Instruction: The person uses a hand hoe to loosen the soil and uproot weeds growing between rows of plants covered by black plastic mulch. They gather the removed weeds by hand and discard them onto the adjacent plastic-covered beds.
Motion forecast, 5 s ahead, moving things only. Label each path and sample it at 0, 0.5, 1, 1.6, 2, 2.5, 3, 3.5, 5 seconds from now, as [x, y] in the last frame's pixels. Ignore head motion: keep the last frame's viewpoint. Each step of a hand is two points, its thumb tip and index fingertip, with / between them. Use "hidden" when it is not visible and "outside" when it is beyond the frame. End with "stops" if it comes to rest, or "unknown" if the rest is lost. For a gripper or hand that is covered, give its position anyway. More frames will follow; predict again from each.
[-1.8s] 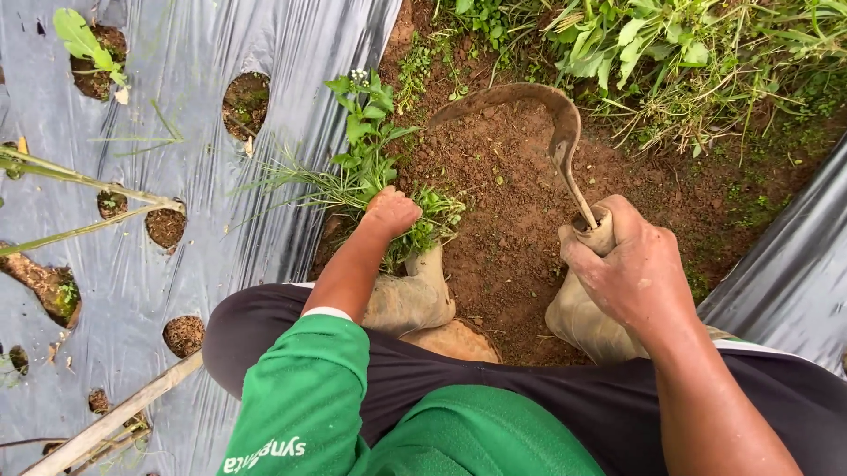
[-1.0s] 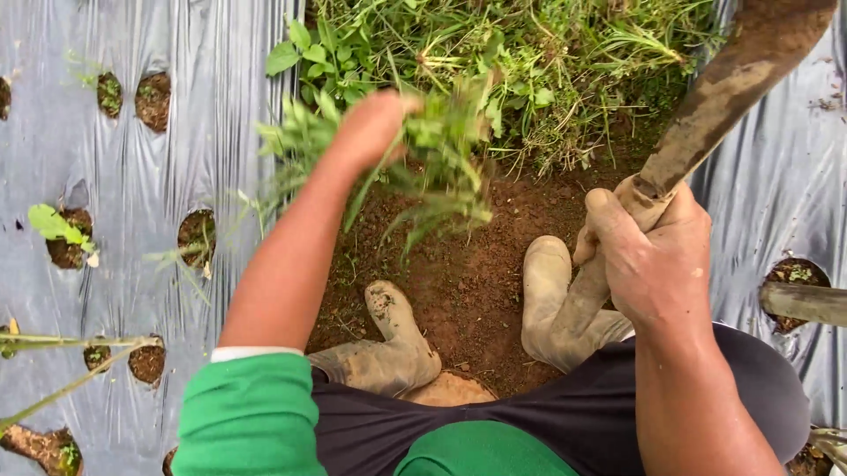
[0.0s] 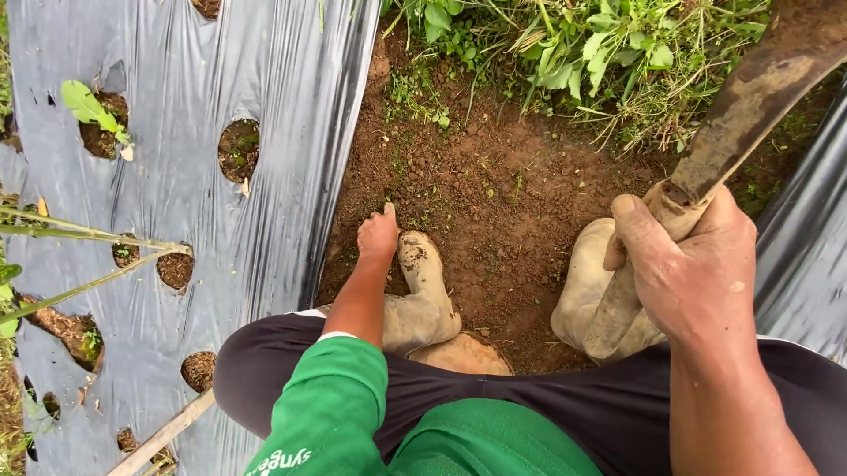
curved sickle with wooden handle: [721, 143] [648, 139] [624, 143] [630, 150] [657, 155] [675, 168] [693, 175] [712, 180] [711, 149]
handful of small weed sprigs: hidden [381, 248] [384, 248] [392, 219] hidden hidden hidden [503, 188] hidden
left hand: [383, 228]/[385, 213] [366, 253]/[367, 256] [374, 254]/[374, 248] [372, 233]/[383, 224] [403, 234]/[418, 201] [443, 222]/[435, 187] [457, 231]/[454, 194] [514, 196]/[501, 181] [389, 100]/[423, 61]
right hand: [626, 201]/[643, 217] [573, 195]/[594, 208] [555, 200]/[576, 220] [564, 211]/[587, 231] [585, 221]/[607, 240] [606, 230]/[623, 243] [621, 234]/[633, 243] [635, 235]/[650, 251] [631, 223]/[638, 268]

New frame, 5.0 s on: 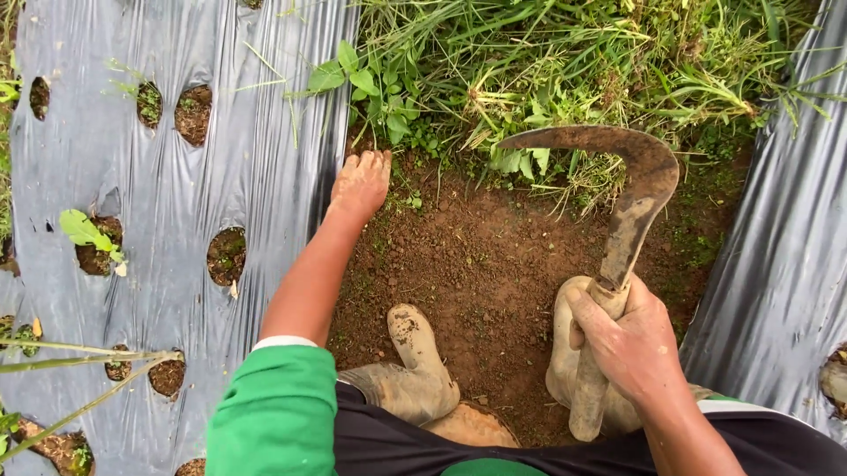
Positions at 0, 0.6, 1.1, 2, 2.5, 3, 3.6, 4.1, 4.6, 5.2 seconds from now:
curved sickle with wooden handle: [629, 231] [625, 236] [622, 242] [629, 237] [625, 237] [628, 237] [627, 235] [623, 236] [640, 232] [651, 239]
handful of small weed sprigs: hidden [449, 234] [406, 213] [421, 189] [440, 212] [450, 204] [461, 183] [474, 233] [534, 16] hidden
left hand: [360, 189]/[388, 153] [415, 233]/[426, 226] [365, 210]/[384, 188] [384, 182]/[392, 169] [403, 204]/[419, 189] [410, 199]/[432, 185] [421, 181]/[442, 154] [440, 237]/[461, 224] [488, 77]/outside [400, 210]/[402, 210]
right hand: [577, 298]/[588, 341] [574, 294]/[585, 310] [571, 298]/[584, 312] [576, 294]/[592, 311] [575, 294]/[590, 311] [574, 291]/[591, 307] [575, 287]/[591, 306] [573, 290]/[588, 305] [581, 288]/[598, 307] [593, 298]/[604, 326]

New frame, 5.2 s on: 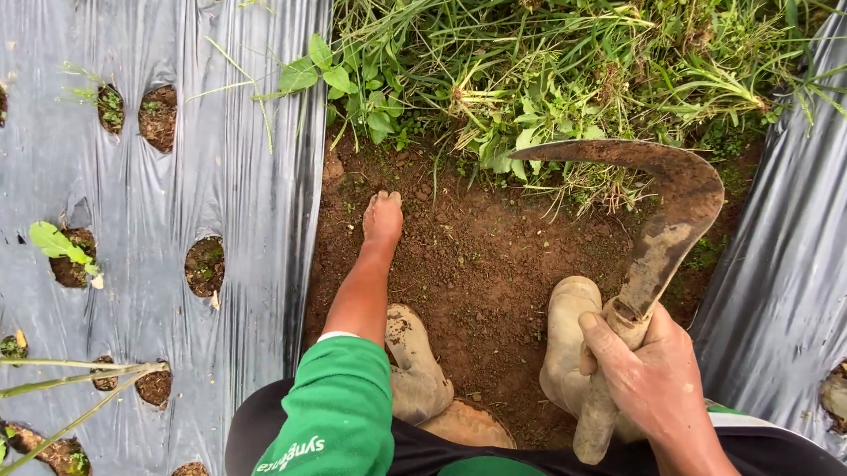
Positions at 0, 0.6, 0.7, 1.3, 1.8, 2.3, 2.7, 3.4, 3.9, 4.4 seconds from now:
curved sickle with wooden handle: [651, 262] [621, 254] [624, 259] [630, 260] [634, 261] [653, 266] [650, 264] [647, 265] [643, 262] [651, 262]
small tuft of thin weeds: hidden hidden hidden hidden hidden hidden hidden hidden [431, 173] [447, 150]
left hand: [390, 210]/[393, 208] [357, 210]/[358, 220] [356, 210]/[363, 213] [368, 195]/[371, 185] [394, 181]/[401, 177] [445, 171]/[435, 143] [419, 168]/[423, 161] [434, 177]/[431, 146] [425, 187]/[424, 180] [434, 159]/[435, 158]
right hand: [588, 323]/[599, 354] [565, 316]/[584, 330] [568, 317]/[586, 336] [572, 317]/[590, 333] [579, 319]/[595, 328] [592, 315]/[613, 337] [587, 314]/[609, 336] [589, 316]/[610, 335] [585, 314]/[603, 332] [594, 319]/[610, 329]

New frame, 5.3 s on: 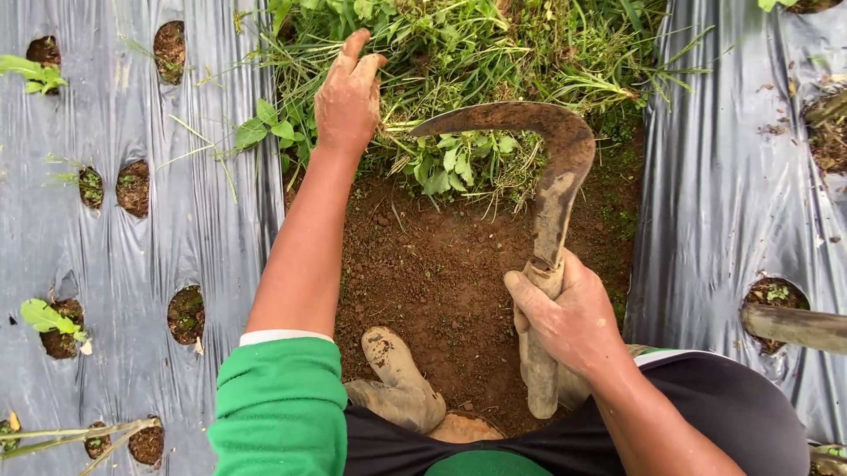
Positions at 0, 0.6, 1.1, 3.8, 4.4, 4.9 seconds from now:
curved sickle with wooden handle: [552, 218] [512, 222] [441, 255] [450, 144] [436, 147] [416, 128]
round wooden stool: [463, 430] [463, 430] [463, 430] hidden hidden [427, 331]
left hand: [363, 82]/[381, 63] [386, 228]/[392, 197] [392, 334]/[380, 282] [459, 177]/[458, 154] [448, 175]/[446, 153] [426, 155]/[420, 131]
right hand: [509, 276]/[525, 283] [474, 282]/[480, 292] [428, 321]/[431, 313] unknown

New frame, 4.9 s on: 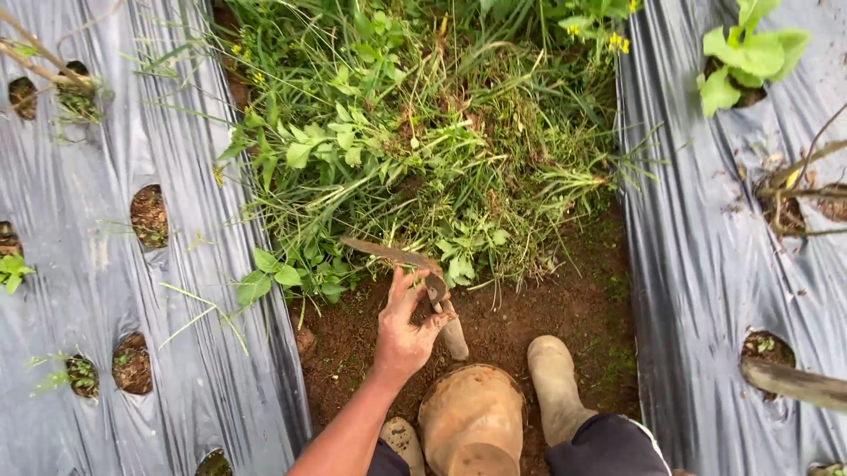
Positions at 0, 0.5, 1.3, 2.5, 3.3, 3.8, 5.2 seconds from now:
curved sickle with wooden handle: [435, 288] [477, 247] [510, 204] [485, 210] [469, 78] [540, 153] [565, 200]
large pile of pulled weeds and grass: [430, 165] [430, 165] [443, 182] [446, 152] [431, 176] [443, 180] [451, 175]
left hand: [452, 314]/[440, 290] [493, 281]/[478, 243] [453, 237]/[461, 245] [432, 145]/[412, 193] [446, 162]/[403, 203] [448, 203]/[439, 249] [477, 208]/[462, 263]
right hand: [687, 455]/[704, 452] [500, 341]/[508, 317] [551, 220]/[545, 210] [515, 247]/[511, 241] [514, 112]/[512, 93] [551, 188]/[555, 175] [555, 223]/[566, 215]

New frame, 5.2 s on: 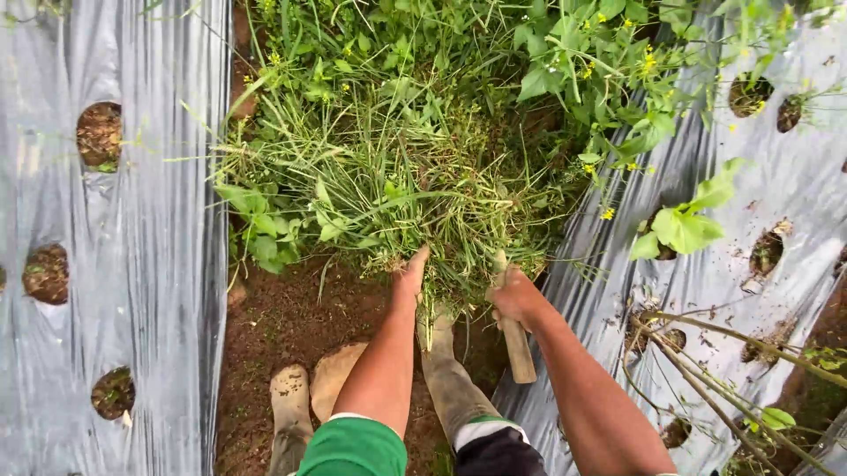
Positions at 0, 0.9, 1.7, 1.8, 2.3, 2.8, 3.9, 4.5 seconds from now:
curved sickle with wooden handle: [503, 275] outside outside outside outside outside outside outside
large pile of pulled weeds and grass: [423, 192] [492, 192] [471, 249] [459, 251] [318, 407] outside outside outside
left hand: [434, 246]/[401, 273] [565, 462]/[482, 403] outside outside outside outside outside outside
right hand: [487, 294]/[499, 283] outside outside outside outside outside outside outside

